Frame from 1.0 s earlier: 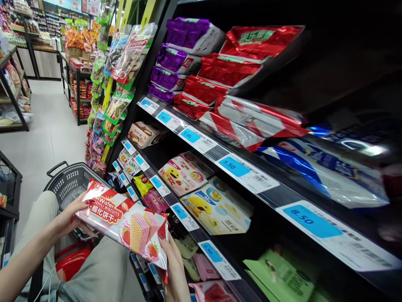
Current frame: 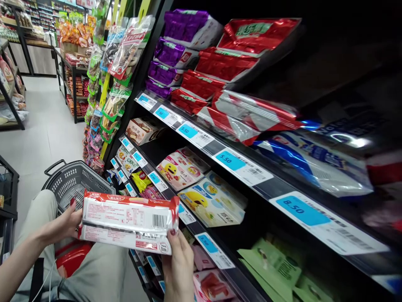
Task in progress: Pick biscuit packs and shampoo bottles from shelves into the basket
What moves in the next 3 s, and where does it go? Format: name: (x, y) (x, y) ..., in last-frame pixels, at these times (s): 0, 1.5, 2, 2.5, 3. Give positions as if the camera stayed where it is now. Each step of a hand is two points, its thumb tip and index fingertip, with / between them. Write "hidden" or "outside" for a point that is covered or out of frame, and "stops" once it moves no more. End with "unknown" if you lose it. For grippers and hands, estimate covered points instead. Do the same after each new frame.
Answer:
red and white strawberry wafer pack: (129, 222) (118, 226) (119, 230) (115, 229) (125, 224)
left hand: (78, 200)/(102, 213) (86, 209)/(94, 206) (83, 209)/(85, 214) (84, 208)/(87, 198) (93, 231)/(100, 238)
right hand: (167, 228)/(161, 220) (160, 237)/(153, 227) (162, 243)/(159, 233) (158, 238)/(159, 228) (166, 198)/(155, 196)

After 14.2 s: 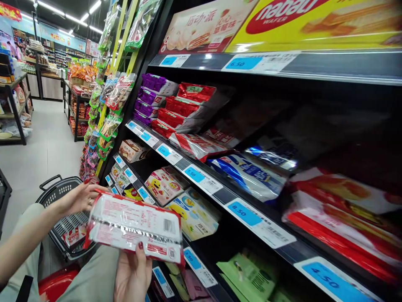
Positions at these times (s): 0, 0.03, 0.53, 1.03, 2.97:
red and white strawberry wafer pack: (135, 228) (139, 228) (139, 232) (138, 231) (113, 249)
left hand: (93, 182)/(110, 193) (91, 186)/(108, 193) (104, 211)/(110, 199) (102, 214)/(109, 201) (88, 212)/(102, 210)
right hand: (142, 241)/(151, 233) (143, 240)/(152, 233) (136, 243)/(152, 238) (136, 245)/(152, 239) (124, 253)/(123, 253)

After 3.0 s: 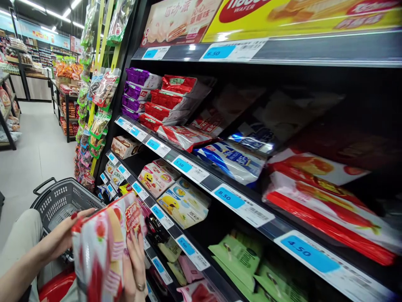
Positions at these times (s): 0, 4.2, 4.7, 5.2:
red and white strawberry wafer pack: (206, 126) (280, 155) outside (97, 251)
left hand: (79, 214)/(95, 210) (244, 153)/(223, 160) unknown

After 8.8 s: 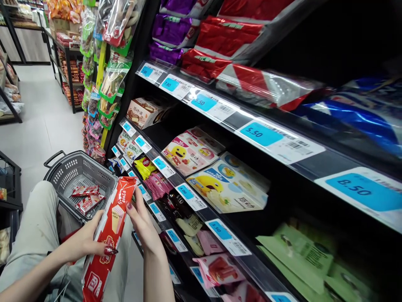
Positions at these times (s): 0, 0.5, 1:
red and white strawberry wafer pack: (110, 239) (94, 234) (103, 228)
right hand: (128, 200)/(131, 179) (134, 192)/(138, 177) (137, 193)/(142, 180)

